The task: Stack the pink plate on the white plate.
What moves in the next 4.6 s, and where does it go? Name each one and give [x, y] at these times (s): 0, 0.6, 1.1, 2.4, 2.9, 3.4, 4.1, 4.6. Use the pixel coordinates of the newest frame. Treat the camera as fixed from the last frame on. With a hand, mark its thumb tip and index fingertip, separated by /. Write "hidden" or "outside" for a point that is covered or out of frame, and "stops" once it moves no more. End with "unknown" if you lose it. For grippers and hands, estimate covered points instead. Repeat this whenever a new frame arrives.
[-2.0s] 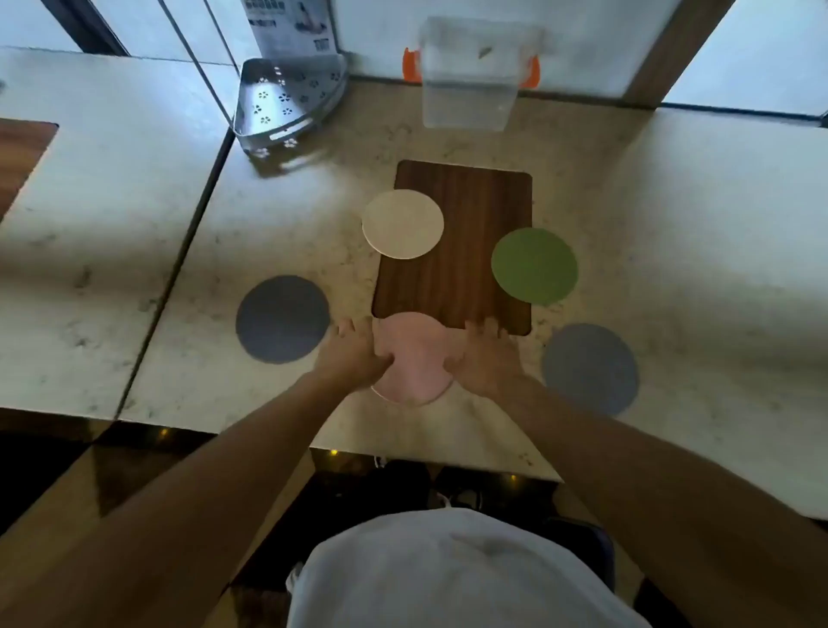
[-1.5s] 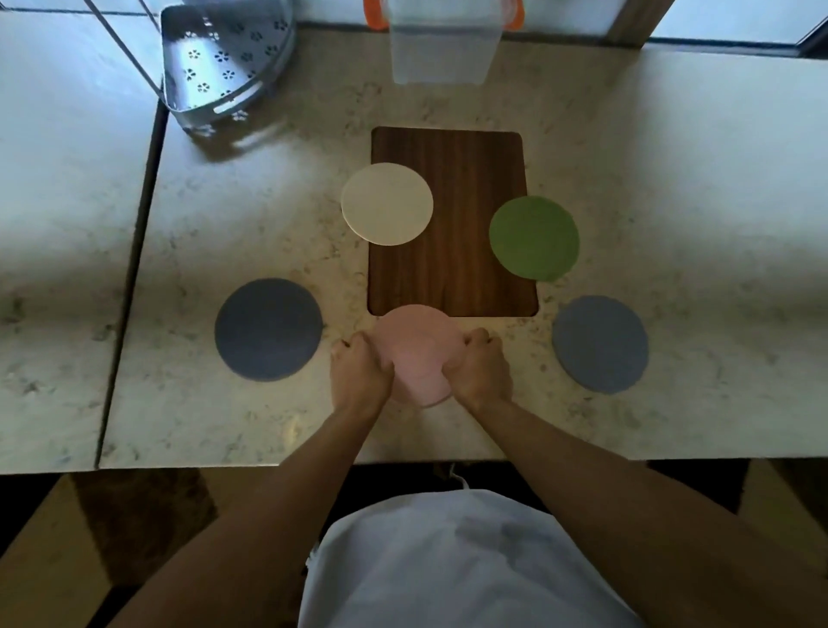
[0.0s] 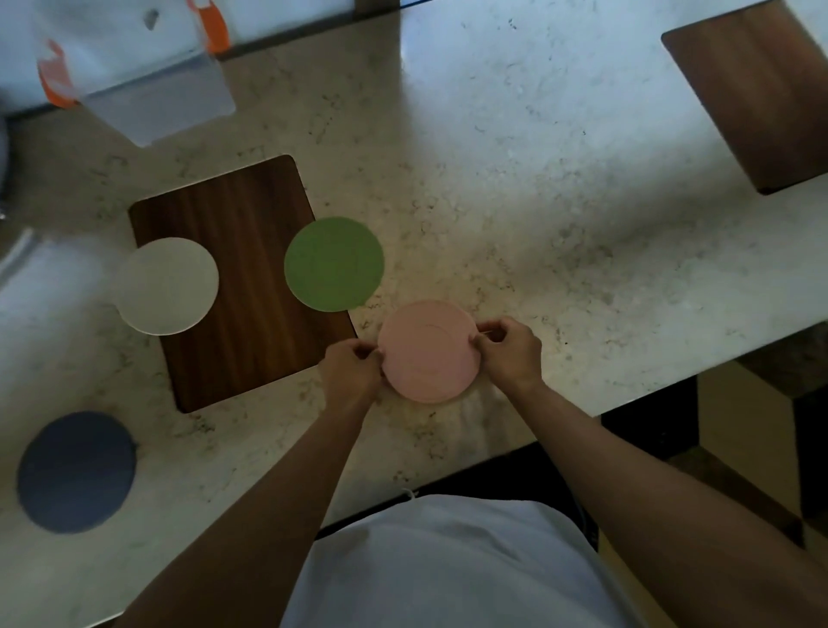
pink round plate: [430, 351] [428, 349] [428, 349] [328, 260] [331, 261] [322, 263] [161, 290] [151, 286]
left hand: [381, 351]/[383, 350] [382, 349]/[384, 349] [382, 349]/[387, 348] [283, 269]/[280, 261] [286, 268]/[287, 266] [280, 270]/[272, 262] [113, 311]/[108, 298] [105, 304]/[106, 291]
right hand: [471, 334]/[474, 330] [473, 330]/[479, 330] [474, 334]/[476, 336] [369, 235]/[370, 235] [372, 238]/[380, 239] [359, 237]/[362, 234] [201, 254]/[209, 249] [190, 252]/[197, 250]

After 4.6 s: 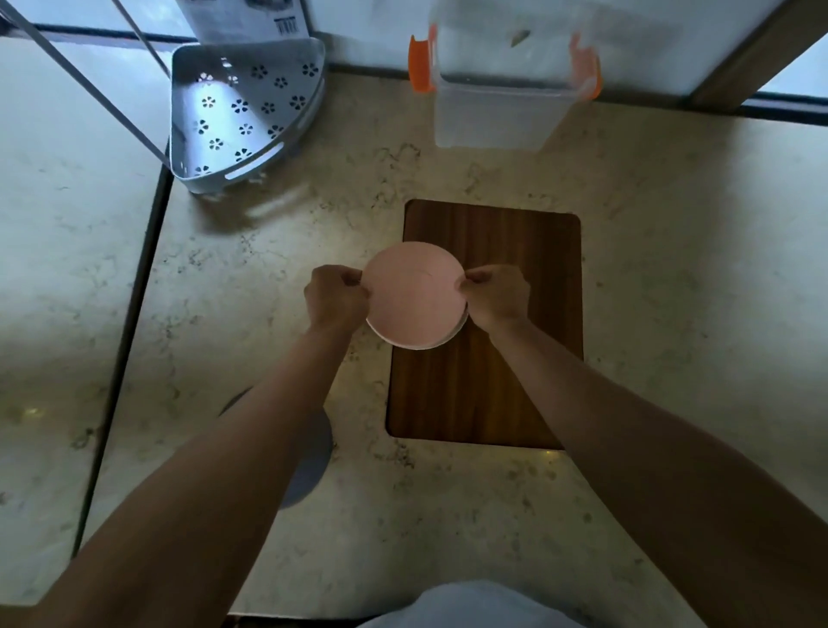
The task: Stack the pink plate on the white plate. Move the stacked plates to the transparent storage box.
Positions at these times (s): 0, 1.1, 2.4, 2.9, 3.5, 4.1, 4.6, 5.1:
pink round plate: [414, 294] [420, 295] [271, 433] [269, 443] [267, 445] [263, 452] [275, 445] [367, 421]
white round plate: [414, 347] [419, 349] [287, 495] [284, 502] [284, 503] [277, 513] [285, 508] [362, 483]
dark blue round plate: [281, 449] [281, 449] [281, 449] [281, 449] [281, 449] [281, 514] [290, 508] [364, 482]
left hand: [363, 291]/[365, 277] [373, 285]/[370, 286] [207, 450]/[206, 432] [204, 461]/[217, 442] [204, 457]/[206, 440] [212, 458]/[210, 469] [222, 431]/[224, 449] [329, 398]/[326, 408]
right hand: [464, 277]/[464, 275] [463, 289]/[461, 299] [316, 407]/[322, 402] [318, 417]/[326, 410] [316, 424]/[321, 421] [312, 431]/[324, 447] [320, 435]/[333, 429] [418, 412]/[419, 419]

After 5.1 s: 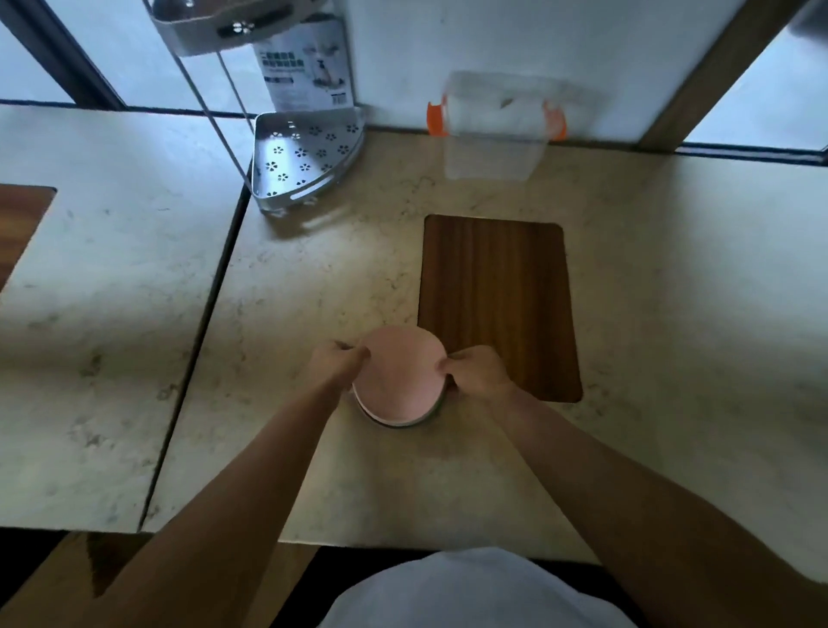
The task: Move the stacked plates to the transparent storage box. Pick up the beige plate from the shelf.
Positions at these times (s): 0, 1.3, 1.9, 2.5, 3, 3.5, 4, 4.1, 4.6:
pink round plate: [400, 373] [505, 61] [495, 97] [496, 102] [496, 101] stops
stack of beige plates with hanging tabs: hidden [253, 5] [253, 5] [253, 5] [253, 5] [253, 5] [253, 5] [253, 5] [283, 4]
left hand: [371, 350]/[368, 360] [461, 64]/[463, 65] [455, 88]/[458, 88] [462, 90]/[462, 87] [467, 89]/[464, 78] [468, 82]/[465, 70] [421, 31]/[419, 12] [402, 10]/outside outside
right hand: [442, 366]/[443, 372] [546, 61]/[547, 52] [531, 96]/[531, 94] [532, 92]/[537, 90] [536, 88]/[538, 89] [539, 88]/[536, 96] [464, 73]/[458, 71] [439, 60]/[431, 57] outside/[321, 11]

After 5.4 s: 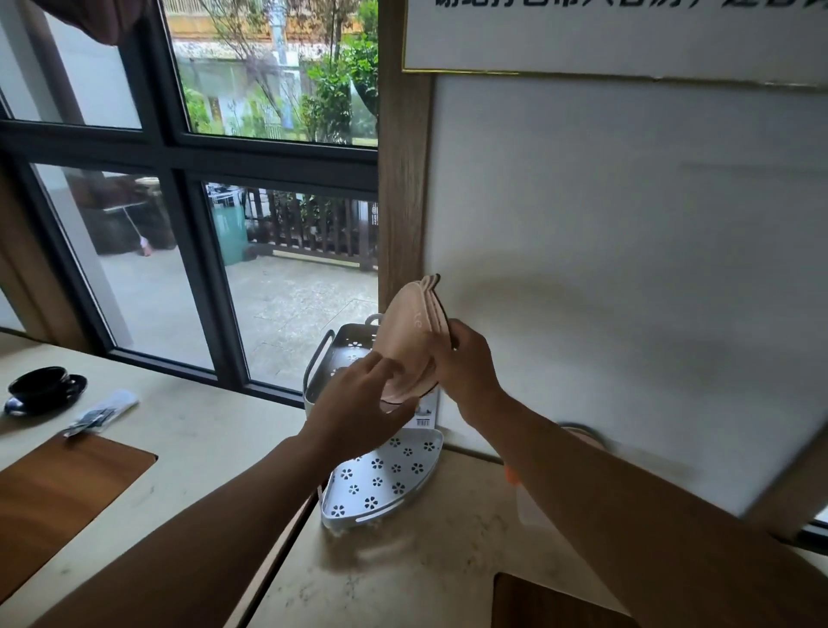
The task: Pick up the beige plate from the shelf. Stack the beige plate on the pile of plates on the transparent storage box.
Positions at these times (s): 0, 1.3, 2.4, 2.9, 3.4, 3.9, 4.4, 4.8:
stack of beige plates with hanging tabs: [411, 342] [590, 514] [575, 552] [573, 503] [563, 461] [553, 445] [553, 460] [553, 468]
left hand: [416, 397]/[403, 370] [611, 503]/[581, 467] [588, 501]/[584, 482] [582, 452]/[574, 445] [563, 417]/[557, 420] [547, 404]/[544, 410] [550, 422]/[545, 433] [547, 429]/[544, 435]
right hand: [430, 331]/[426, 331] [704, 499]/[697, 463] [655, 501]/[643, 481] [641, 455]/[634, 443] [614, 426]/[614, 422] [600, 415]/[600, 407] [600, 435]/[600, 429] [599, 441]/[598, 437]

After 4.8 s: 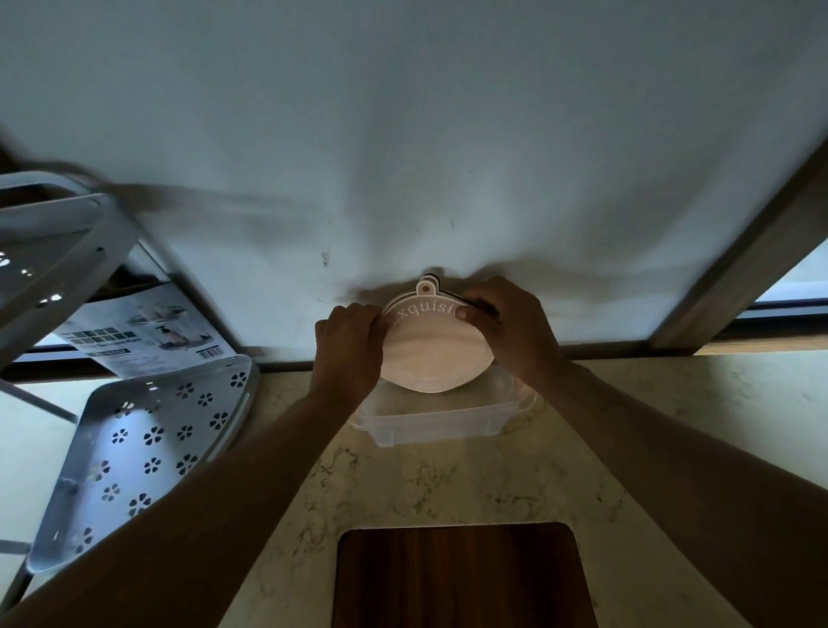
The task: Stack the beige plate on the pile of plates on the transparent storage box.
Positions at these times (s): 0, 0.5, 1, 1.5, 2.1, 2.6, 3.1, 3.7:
left hand: [381, 315]/[381, 323] [383, 315]/[381, 320] [400, 336]/[388, 311] [387, 328]/[384, 312] stops
right hand: [459, 309]/[459, 303] [455, 322]/[467, 302] [462, 325]/[467, 301] [462, 323]/[467, 305] [459, 324]/[463, 310] [461, 323]/[468, 312] [455, 322]/[468, 316] [460, 322]/[471, 318]

